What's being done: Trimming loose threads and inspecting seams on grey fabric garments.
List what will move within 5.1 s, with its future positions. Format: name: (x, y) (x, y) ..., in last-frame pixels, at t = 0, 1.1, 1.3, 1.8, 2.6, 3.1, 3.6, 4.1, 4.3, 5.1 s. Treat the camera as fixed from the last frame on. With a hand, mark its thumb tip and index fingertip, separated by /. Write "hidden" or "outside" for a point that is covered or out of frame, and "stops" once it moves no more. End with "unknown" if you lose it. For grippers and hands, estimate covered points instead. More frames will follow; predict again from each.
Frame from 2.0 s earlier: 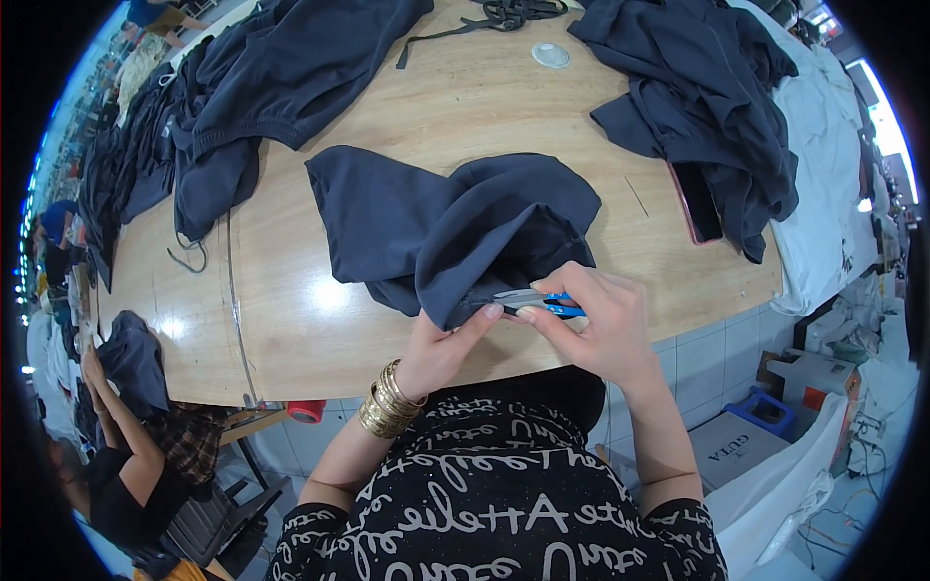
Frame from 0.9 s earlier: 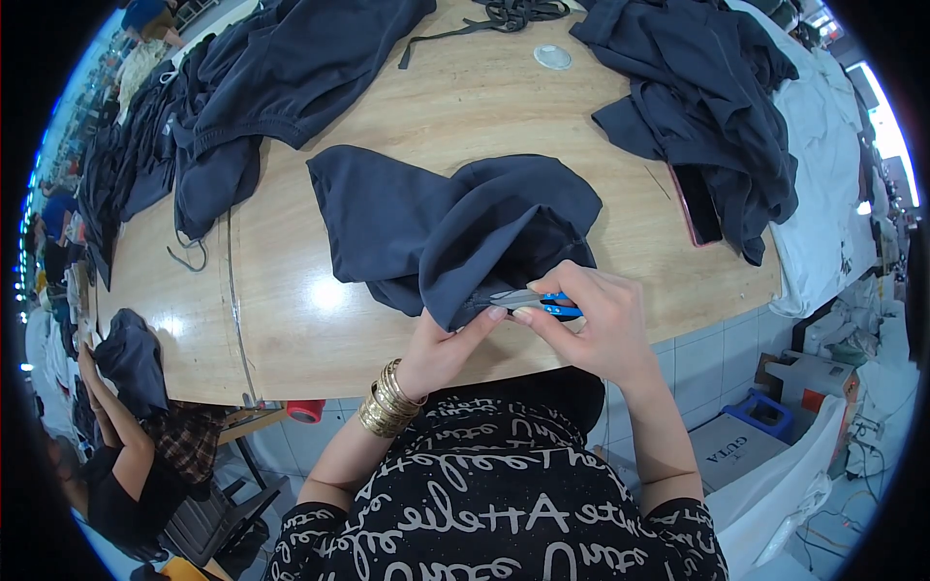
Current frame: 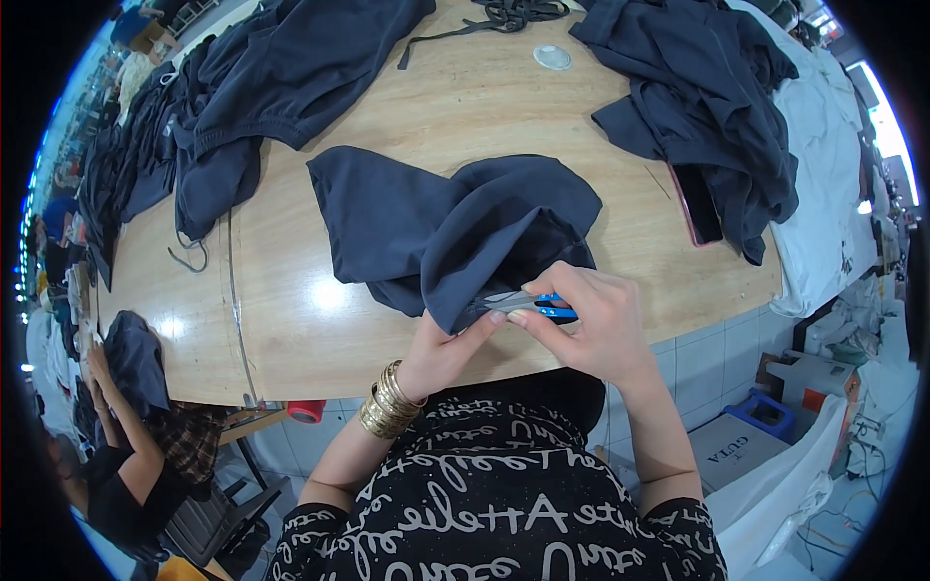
dark grey shorts: (455, 232) (455, 235) (454, 235) (467, 236) (499, 254) (493, 260) (518, 254) stops
blue thread snips: (535, 305) (598, 276) (623, 254) (593, 285) (444, 280) (572, 248) (589, 270) (589, 283) (585, 284) (576, 282)
left hand: (497, 318)/(499, 288) (496, 317)/(506, 271) (483, 319)/(492, 279) (474, 316)/(484, 291) (400, 238)/(384, 219) (407, 265)/(385, 212) (481, 297)/(493, 313) (466, 278)/(498, 269) (452, 272)/(494, 269) (457, 276)/(476, 266)
right hand: (520, 312)/(546, 297) (557, 277)/(572, 257) (588, 249)/(596, 235) (588, 291)/(597, 280) (420, 294)/(435, 263) (534, 248)/(536, 245) (557, 262)/(562, 260) (573, 259)/(575, 267) (571, 262)/(572, 266) (535, 282)/(546, 268)

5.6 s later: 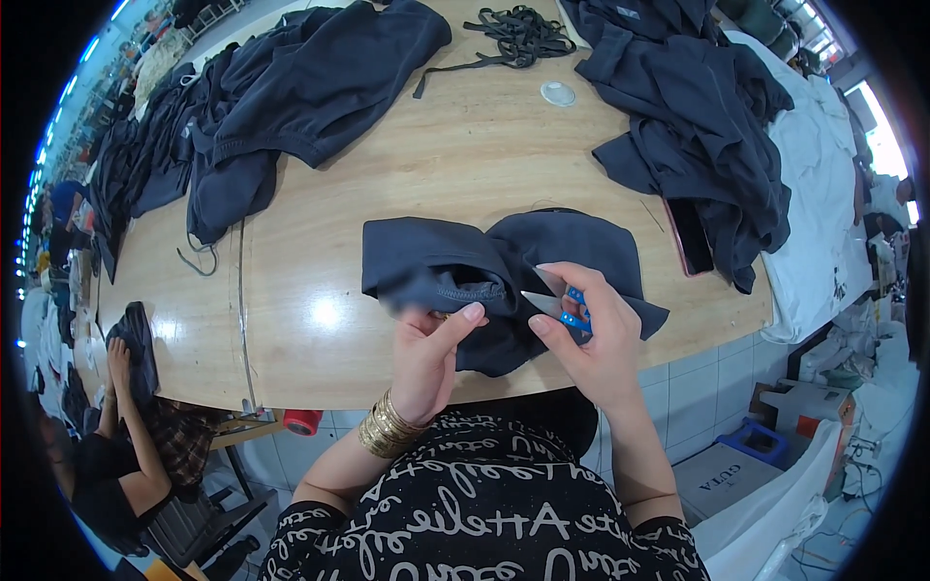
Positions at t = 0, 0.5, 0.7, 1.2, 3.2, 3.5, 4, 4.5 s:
blue thread snips: (564, 306) (541, 304) (541, 304) (538, 307) (531, 311) (534, 309) (524, 317) (521, 315)
right hand: (529, 317)/(550, 273) (521, 312)/(539, 284) (520, 311)/(539, 285) (518, 313)/(535, 284) (515, 311)/(532, 293) (519, 311)/(533, 294) (509, 320)/(524, 299) (506, 319)/(523, 297)

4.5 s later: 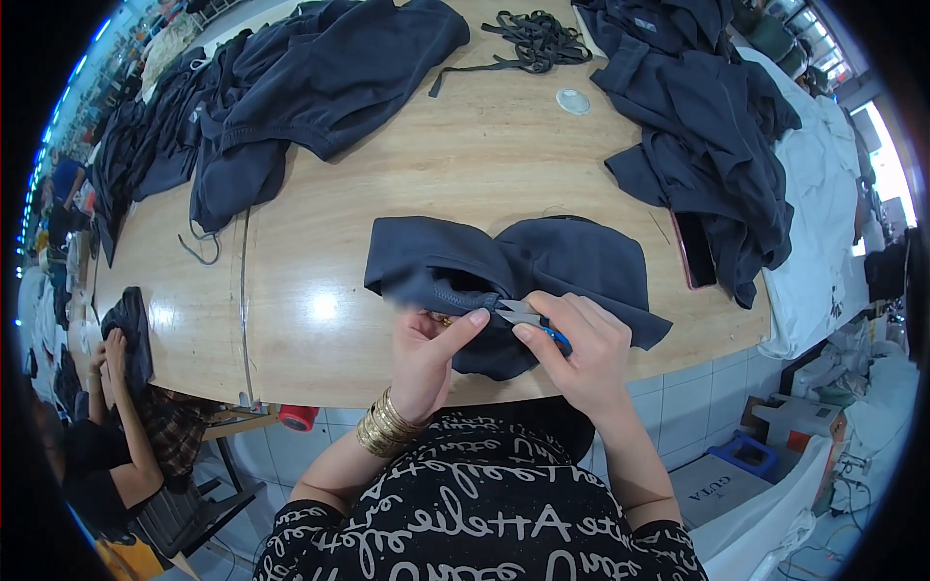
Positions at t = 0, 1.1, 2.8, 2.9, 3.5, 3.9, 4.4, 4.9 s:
dark grey shorts: (516, 286) (517, 287) (517, 286) (517, 287) (513, 294) (507, 298) (538, 299) (541, 300)
blue thread snips: (535, 321) (542, 322) (541, 320) (541, 320) (565, 307) (607, 245) (647, 268) (604, 329)
left hand: (479, 316)/(467, 294) (483, 312)/(471, 291) (488, 312)/(477, 292) (488, 312)/(477, 292) (420, 327)/(421, 287) (409, 271)/(416, 256) (455, 284)/(474, 301) (485, 282)/(491, 279)
right hand: (520, 324)/(537, 303) (522, 328)/(539, 307) (527, 320)/(542, 306) (527, 320)/(542, 306) (544, 303)/(540, 273) (588, 224)/(583, 225) (638, 243)/(631, 247) (563, 309)/(576, 300)

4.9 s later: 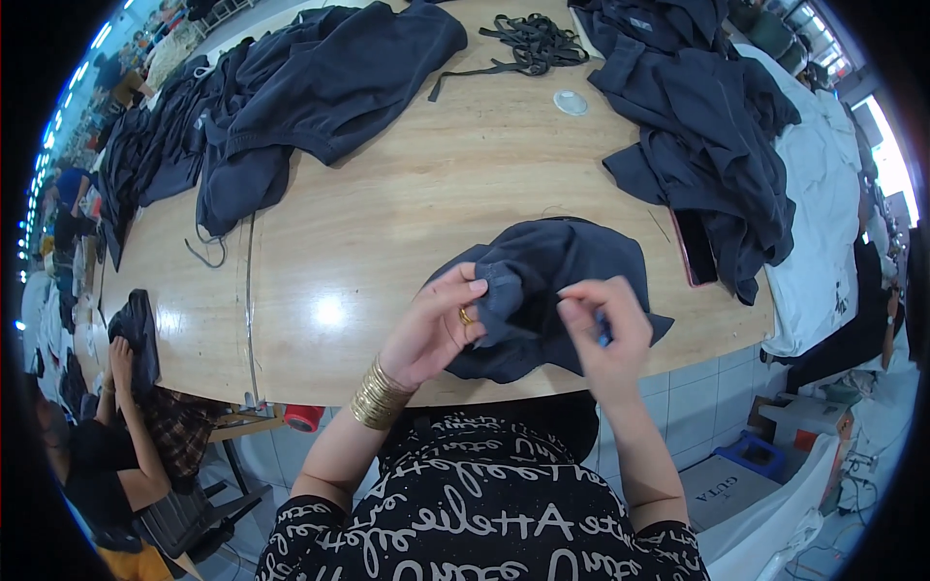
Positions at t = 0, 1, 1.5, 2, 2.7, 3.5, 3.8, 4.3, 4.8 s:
dark grey shorts: (541, 298) (552, 288) (553, 287) (553, 287) (553, 288) (515, 296) (515, 296) (567, 342) (479, 242)
blue thread snips: (602, 325) (600, 338) (596, 338) (590, 334) (601, 326) (617, 337) (590, 341) (737, 267) (602, 341)
left hand: (484, 280)/(489, 277) (548, 317)/(560, 307) (545, 317)/(555, 308) (548, 319)/(559, 313) (547, 317)/(558, 312) (327, 266)/(318, 238) (464, 304)/(472, 275) (528, 259)/(517, 265) (375, 293)/(383, 275)
right hand: (561, 306)/(573, 296) (579, 339)/(603, 319) (580, 339)/(602, 323) (573, 333)/(596, 315) (577, 323)/(596, 312) (591, 341)/(604, 307) (571, 336)/(593, 298) (700, 252)/(707, 243) (586, 340)/(584, 316)

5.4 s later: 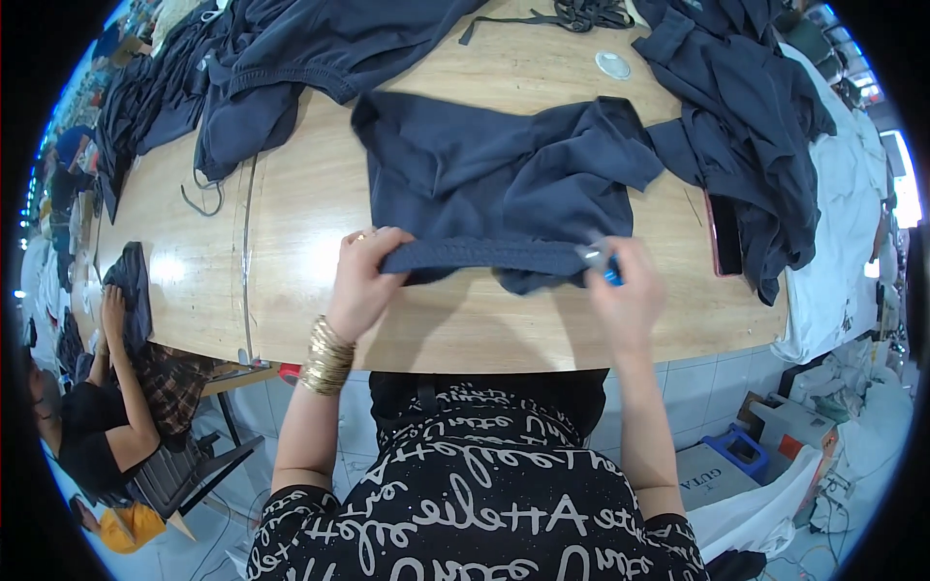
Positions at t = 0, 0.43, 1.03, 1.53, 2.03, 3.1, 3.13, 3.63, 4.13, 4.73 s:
dark grey shorts: (503, 195) (522, 256) (527, 261) (517, 162) (504, 164) (509, 159) (509, 160) (510, 174) (514, 183) (524, 205)
blue thread snips: (604, 264) (694, 245) (695, 249) (636, 216) (580, 293) (534, 263) (534, 264) (587, 238) (587, 257) (604, 311)
left hand: (402, 263)/(405, 246) (376, 220)/(385, 222) (385, 227)/(398, 232) (408, 203)/(406, 190) (421, 239)/(410, 218) (500, 200)/(476, 161) (500, 203)/(477, 165) (513, 308)/(523, 294) (518, 271)/(533, 271) (532, 285)/(548, 280)
right hand: (598, 266)/(606, 247) (672, 260)/(663, 239) (670, 264)/(663, 249) (611, 222)/(631, 178) (570, 275)/(570, 258) (551, 262)/(542, 237) (551, 265)/(540, 241) (567, 231)/(576, 230) (583, 254)/(591, 244) (583, 323)/(607, 287)

